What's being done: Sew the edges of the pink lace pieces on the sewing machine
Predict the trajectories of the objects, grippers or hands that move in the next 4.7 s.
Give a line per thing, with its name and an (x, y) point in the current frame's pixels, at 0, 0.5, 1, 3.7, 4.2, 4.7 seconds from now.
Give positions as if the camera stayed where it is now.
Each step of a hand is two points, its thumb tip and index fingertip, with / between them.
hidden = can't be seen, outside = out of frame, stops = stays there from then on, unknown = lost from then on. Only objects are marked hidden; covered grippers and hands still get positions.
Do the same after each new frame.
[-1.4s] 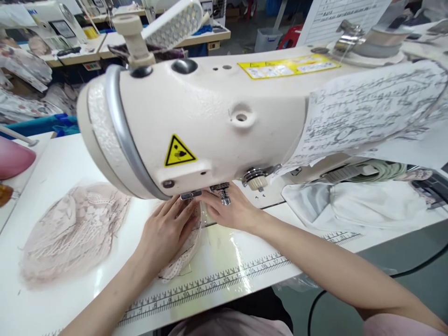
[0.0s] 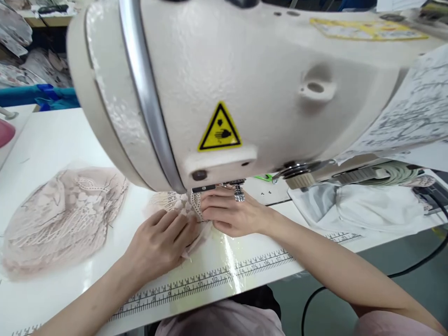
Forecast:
pink lace piece: (181, 213) (181, 209) (187, 216) (191, 208) stops
left hand: (196, 232)/(196, 225) (187, 222)/(193, 220) (190, 227)/(198, 213) (184, 213)/(193, 195) (190, 213)/(196, 194) (183, 215)/(197, 200)
right hand: (216, 211)/(206, 219) (207, 214)/(203, 217) (209, 207)/(203, 211) (207, 190)/(202, 196) (209, 191)/(204, 191) (212, 190)/(199, 195)

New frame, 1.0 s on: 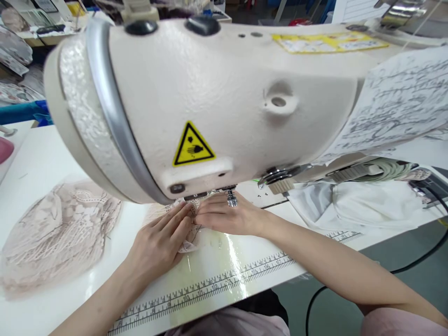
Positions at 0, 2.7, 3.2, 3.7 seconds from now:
pink lace piece: (183, 224) (188, 215) stops
left hand: (187, 235)/(195, 219) (181, 221)/(189, 202) (187, 221)/(192, 201) (179, 223)/(193, 207)
right hand: (205, 213)/(199, 218) (202, 196)/(199, 202) (205, 197)/(200, 197) (208, 196)/(195, 201)

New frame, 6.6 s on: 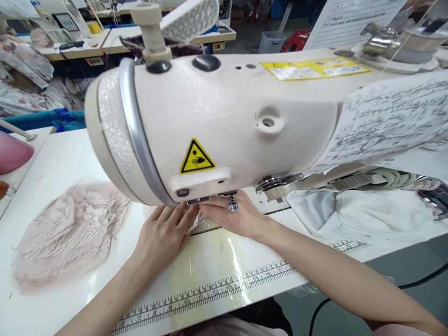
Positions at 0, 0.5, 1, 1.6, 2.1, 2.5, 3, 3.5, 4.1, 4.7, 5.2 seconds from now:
pink lace piece: (196, 217) (196, 215) (191, 217) (187, 216) (190, 213) (192, 214) (193, 212) (193, 210) stops
left hand: (190, 221)/(197, 204) (189, 219)/(198, 202) (178, 221)/(196, 204) (178, 221)/(188, 204) (183, 218)/(187, 204) (190, 219)/(190, 202) (192, 218)/(195, 201) (186, 221)/(194, 207) (190, 217)/(191, 205) stops

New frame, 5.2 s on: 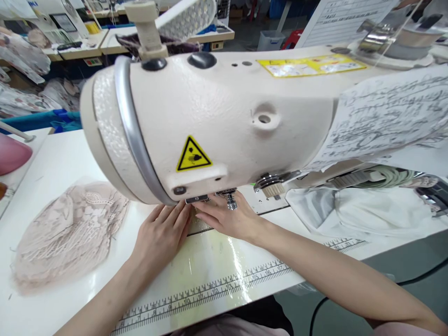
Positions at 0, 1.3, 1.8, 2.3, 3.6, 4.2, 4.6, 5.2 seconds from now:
pink lace piece: (190, 207) (135, 151) (136, 161) hidden hidden hidden hidden hidden
pink lace piece: (69, 233) (69, 233) (51, 243) (160, 327) (175, 242) (175, 240) (174, 238) (168, 231)
left hand: (190, 219)/(193, 204) (135, 186)/(143, 167) outside (175, 235)/(176, 231) (196, 223)/(198, 200) (195, 222)/(197, 200) (192, 221)/(198, 198) (162, 285)/(171, 269)
right hand: (198, 213)/(192, 199) (204, 214)/(200, 195) (202, 203)/(195, 198) (206, 198)/(202, 195) (212, 198)/(205, 207) (210, 197)/(208, 207) (210, 197)/(207, 205) (212, 209)/(202, 214)

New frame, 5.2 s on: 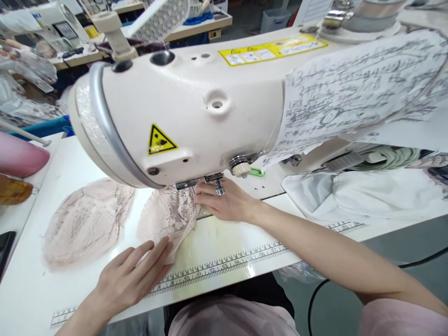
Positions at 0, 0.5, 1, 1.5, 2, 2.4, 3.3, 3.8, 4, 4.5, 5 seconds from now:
pink lace piece: (168, 218) (181, 208) (183, 212) (178, 212) (179, 211) (182, 210) (186, 204) (185, 205) (183, 205) (183, 204) (184, 201)
left hand: (163, 263)/(170, 249) (172, 211)/(181, 206) (176, 211)/(189, 197) (172, 212)/(189, 195) (170, 213)/(186, 193) (176, 211)/(187, 190) (183, 208)/(190, 189) (177, 209)/(190, 196) (176, 208)/(188, 197) (178, 208)/(187, 194) (182, 207)/(186, 192)
right hand: (206, 197)/(198, 203) (201, 205)/(198, 210) unknown

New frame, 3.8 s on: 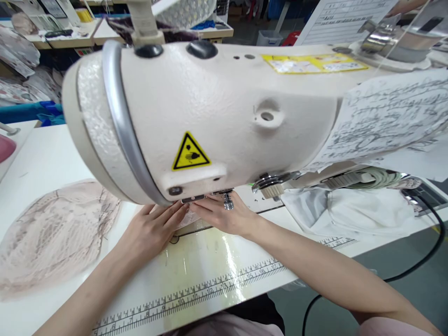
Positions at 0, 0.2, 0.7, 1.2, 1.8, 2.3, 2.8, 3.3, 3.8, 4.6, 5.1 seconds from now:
pink lace piece: (185, 217) (183, 218) (183, 216) (185, 213) (188, 210) (189, 210) (186, 209) (183, 210) (179, 212) (171, 216) (171, 215)
left hand: (174, 220)/(190, 206) (173, 219)/(187, 207) (175, 219)/(186, 204) (180, 218)/(185, 202) (182, 218)/(188, 201) (185, 215)/(190, 199) (177, 218)/(185, 213) (176, 219)/(181, 205) (179, 224)/(180, 229) (179, 231)/(178, 236) (177, 234)/(181, 236)

